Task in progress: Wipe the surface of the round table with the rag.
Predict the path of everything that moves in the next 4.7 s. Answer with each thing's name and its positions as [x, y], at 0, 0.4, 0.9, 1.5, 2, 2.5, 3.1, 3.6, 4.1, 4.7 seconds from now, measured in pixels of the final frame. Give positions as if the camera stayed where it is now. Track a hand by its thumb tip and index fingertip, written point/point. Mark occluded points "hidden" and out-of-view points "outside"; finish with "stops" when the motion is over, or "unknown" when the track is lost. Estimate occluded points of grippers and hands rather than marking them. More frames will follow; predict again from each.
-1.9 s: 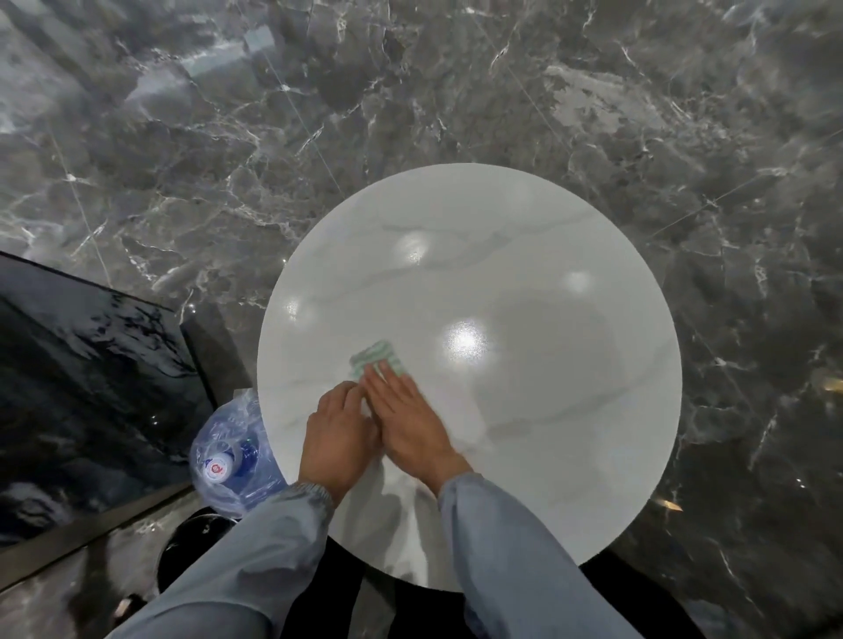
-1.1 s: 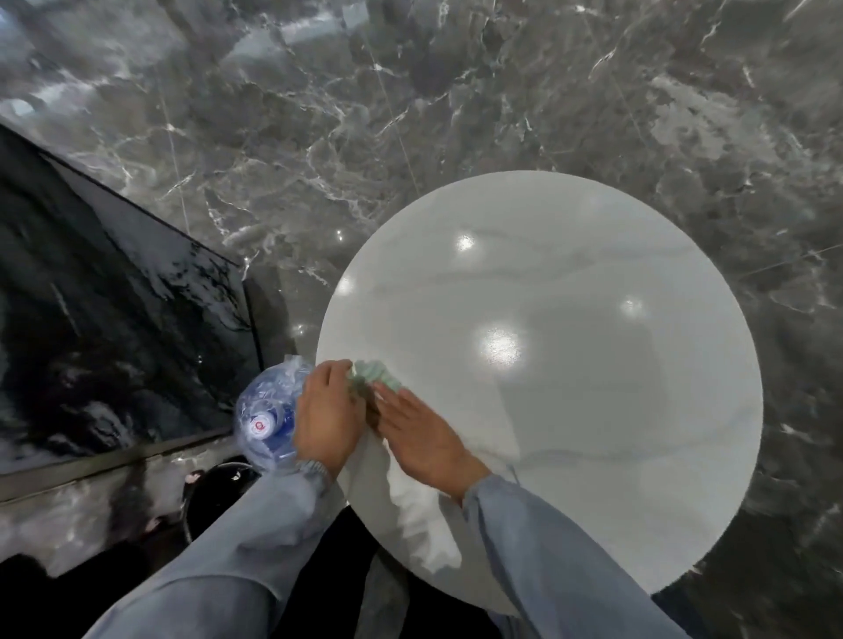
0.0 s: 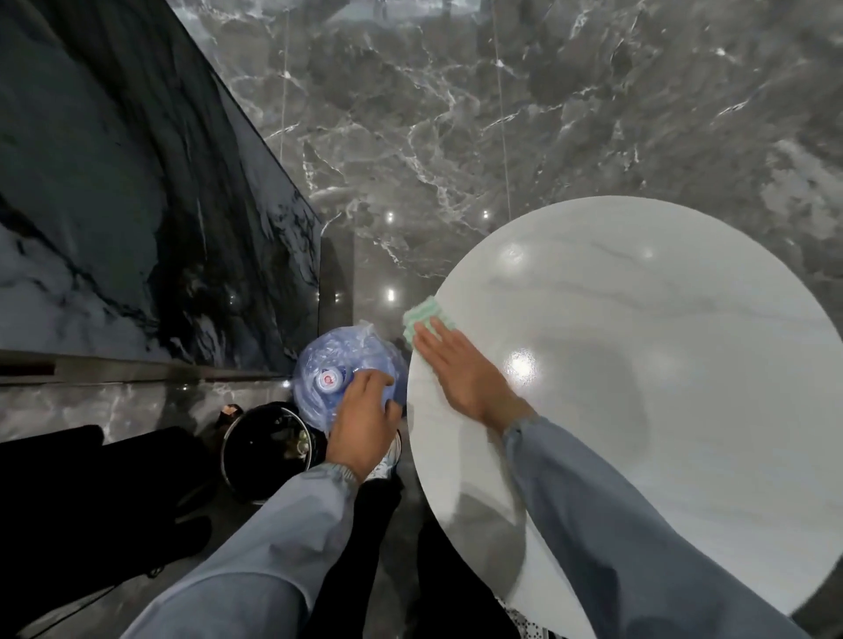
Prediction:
green and white rag: [424, 318] [403, 410] [439, 441] [447, 435] [460, 458] [507, 506] [591, 549] [683, 544] [833, 567] [817, 504]
left hand: [391, 400]/[392, 384] [386, 418]/[386, 396] [391, 432]/[396, 404] [395, 438]/[411, 408] [424, 468]/[438, 439] [459, 492]/[479, 471] [514, 518]/[539, 500] [568, 511]/[597, 484] [575, 494]/[595, 461] [566, 467]/[588, 435]
right hand: [450, 367]/[419, 335] [435, 446]/[400, 428] [436, 500]/[433, 455] [426, 484]/[441, 446] [428, 507]/[451, 468] [459, 543]/[493, 509] [551, 584]/[581, 551] [632, 574]/[672, 545] [775, 572]/[818, 557] [775, 531]/[812, 503]

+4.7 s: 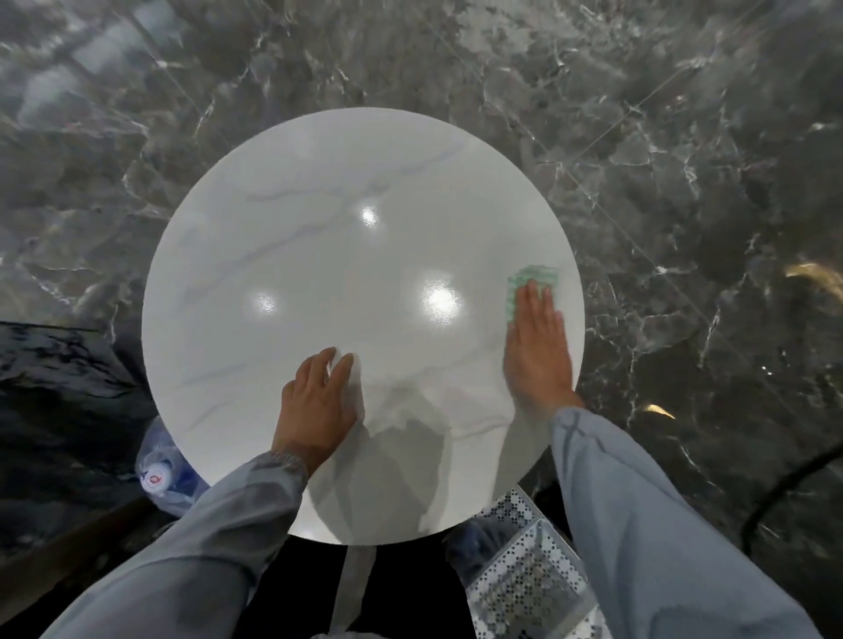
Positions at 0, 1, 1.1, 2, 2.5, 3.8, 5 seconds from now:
green and white rag: [532, 285] [535, 221] [513, 215] [495, 157] [335, 145] [136, 348] [198, 408]
left hand: [347, 402]/[348, 364] [308, 406]/[301, 358] [305, 404]/[294, 355] [327, 358]/[308, 302] [332, 370]/[309, 307] [188, 431]/[171, 411] [187, 439]/[167, 410]
right hand: [522, 326]/[529, 286] [517, 258]/[530, 230] [495, 254]/[506, 222] [478, 193]/[500, 161] [351, 182]/[341, 146] [181, 378]/[142, 361] [255, 429]/[209, 425]

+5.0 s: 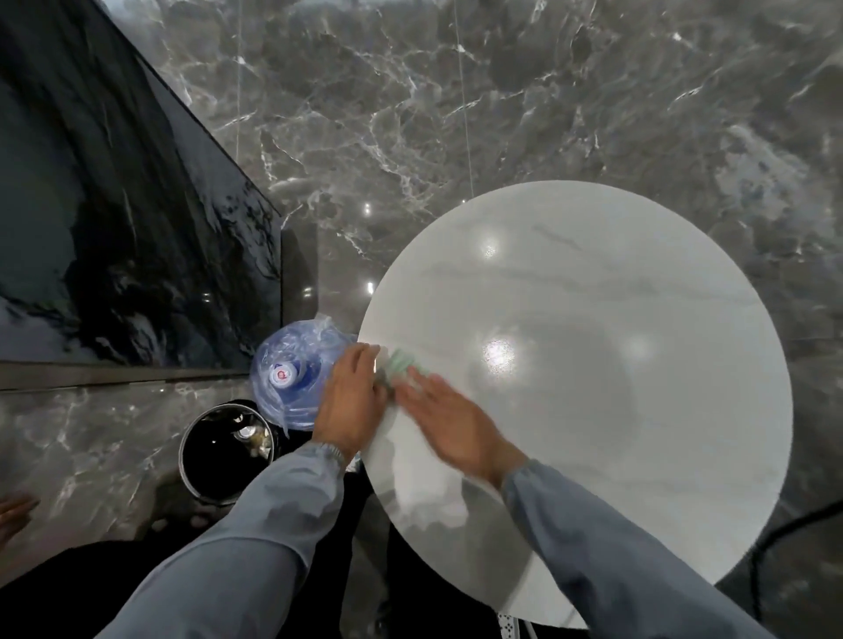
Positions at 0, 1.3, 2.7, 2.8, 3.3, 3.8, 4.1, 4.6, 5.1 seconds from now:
green and white rag: [396, 366] [663, 309] [524, 392] [463, 401] [745, 468] [444, 438] [596, 425] [506, 466] [703, 521]
left hand: [376, 386]/[375, 351] [427, 378]/[422, 346] [429, 442]/[442, 399] [425, 447]/[438, 404] [444, 458]/[464, 422] [422, 455]/[431, 422] [419, 464]/[436, 426] [447, 493]/[464, 447] [472, 501]/[492, 460]
right hand: [425, 415]/[398, 387] [640, 359]/[656, 315] [504, 451]/[507, 403] [450, 462]/[448, 415] [708, 506]/[740, 468] [435, 512]/[425, 468] [586, 491]/[588, 437] [511, 529]/[500, 480] [663, 573]/[699, 523]

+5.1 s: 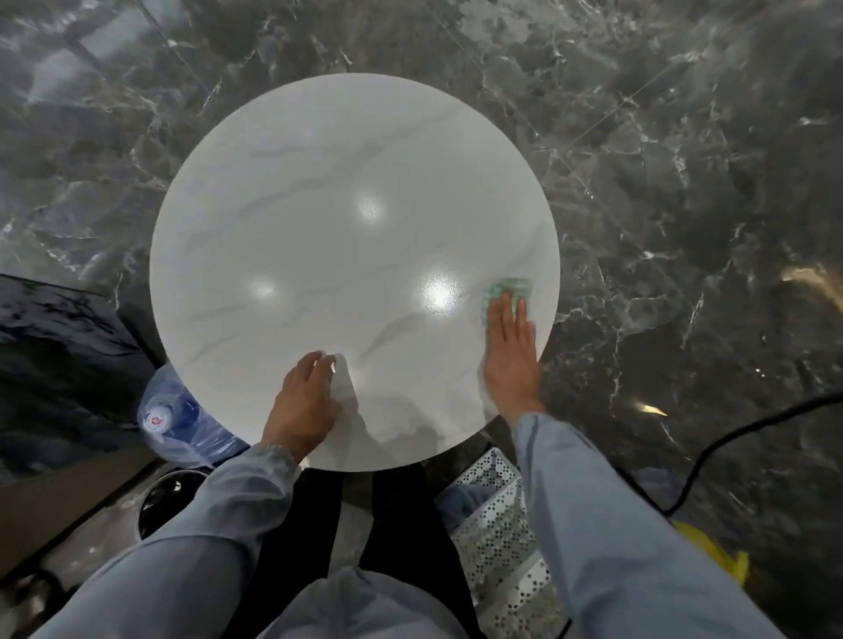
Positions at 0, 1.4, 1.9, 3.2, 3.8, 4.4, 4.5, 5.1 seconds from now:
green and white rag: [507, 295] [356, 431] [227, 363] [168, 324] [165, 250] [266, 107] [223, 128] [409, 80]
left hand: [333, 402]/[333, 361] [305, 445]/[303, 414] [224, 463]/[215, 417] [179, 378]/[151, 346] [214, 336]/[183, 303] [247, 309]/[208, 268] [244, 311]/[210, 270] [289, 282]/[275, 226]
right hand: [507, 353]/[503, 299] [378, 488]/[349, 452] [274, 381]/[235, 376] [214, 333]/[174, 340] [210, 276]/[179, 272] [279, 154]/[262, 119] [250, 180]/[225, 146] [407, 124]/[408, 89]

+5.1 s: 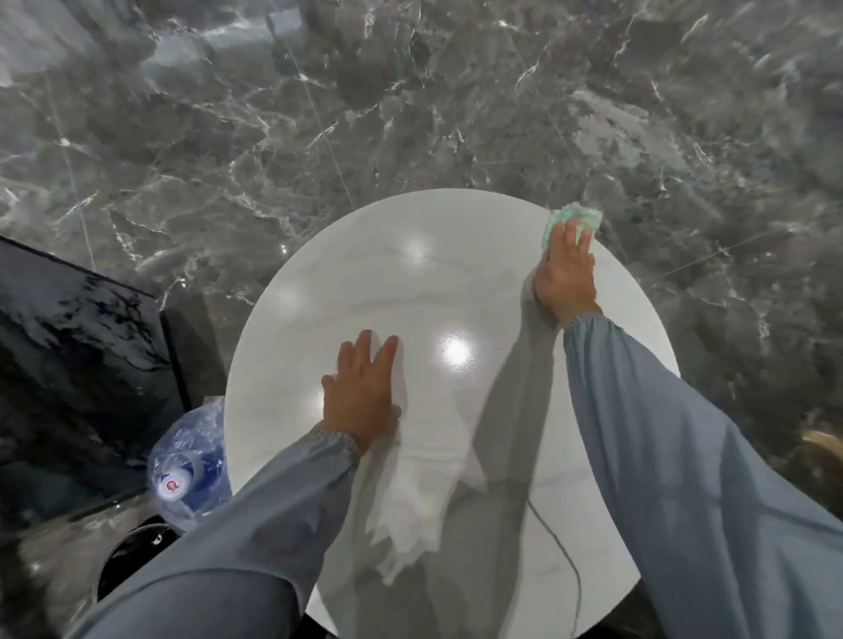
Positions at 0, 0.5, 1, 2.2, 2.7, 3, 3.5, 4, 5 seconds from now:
green and white rag: [572, 224] [606, 253] [618, 283] [378, 221] [395, 206] [464, 197] [530, 203] [404, 202] [505, 198]
left hand: [385, 402]/[390, 338] [419, 418]/[424, 343] [421, 421]/[408, 353] [384, 418]/[363, 312] [382, 412]/[363, 308] stops
right hand: [554, 264]/[565, 229] [594, 295]/[598, 258] [587, 324]/[596, 285] [393, 252]/[378, 218] [408, 238]/[394, 201] [461, 235]/[458, 194] [515, 230]/[529, 204] [402, 237]/[400, 200] [482, 225]/[496, 194]

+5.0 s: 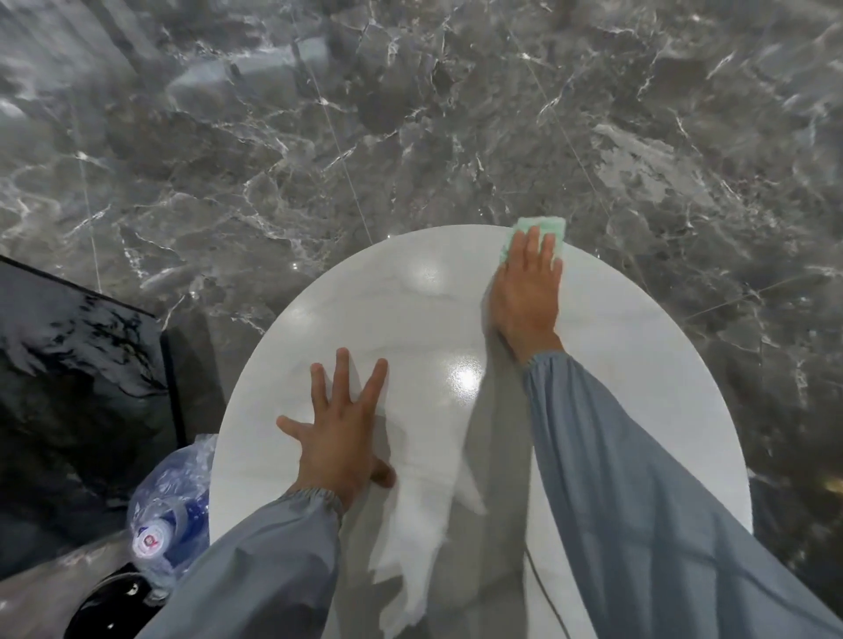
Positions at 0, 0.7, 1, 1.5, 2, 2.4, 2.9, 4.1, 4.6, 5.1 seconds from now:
green and white rag: [536, 237] [603, 275] [476, 270] [610, 344] [605, 304] [682, 335] [369, 283] [249, 385] [278, 410] [430, 363]
left hand: [394, 477]/[379, 356] [385, 473]/[376, 353] [392, 479]/[377, 356] [394, 483]/[379, 356] [396, 488]/[384, 361] [400, 489]/[387, 362] [392, 478]/[378, 365] [195, 519]/[196, 484] [218, 510]/[216, 475] [304, 501]/[300, 448]
right hand: [510, 265]/[526, 232] [578, 302]/[598, 275] [476, 311]/[474, 268] [588, 376]/[605, 339] [580, 336]/[596, 302] [651, 355]/[679, 332] [365, 324]/[361, 281] [263, 429]/[244, 388] [284, 457]/[271, 413] [425, 407]/[424, 360]

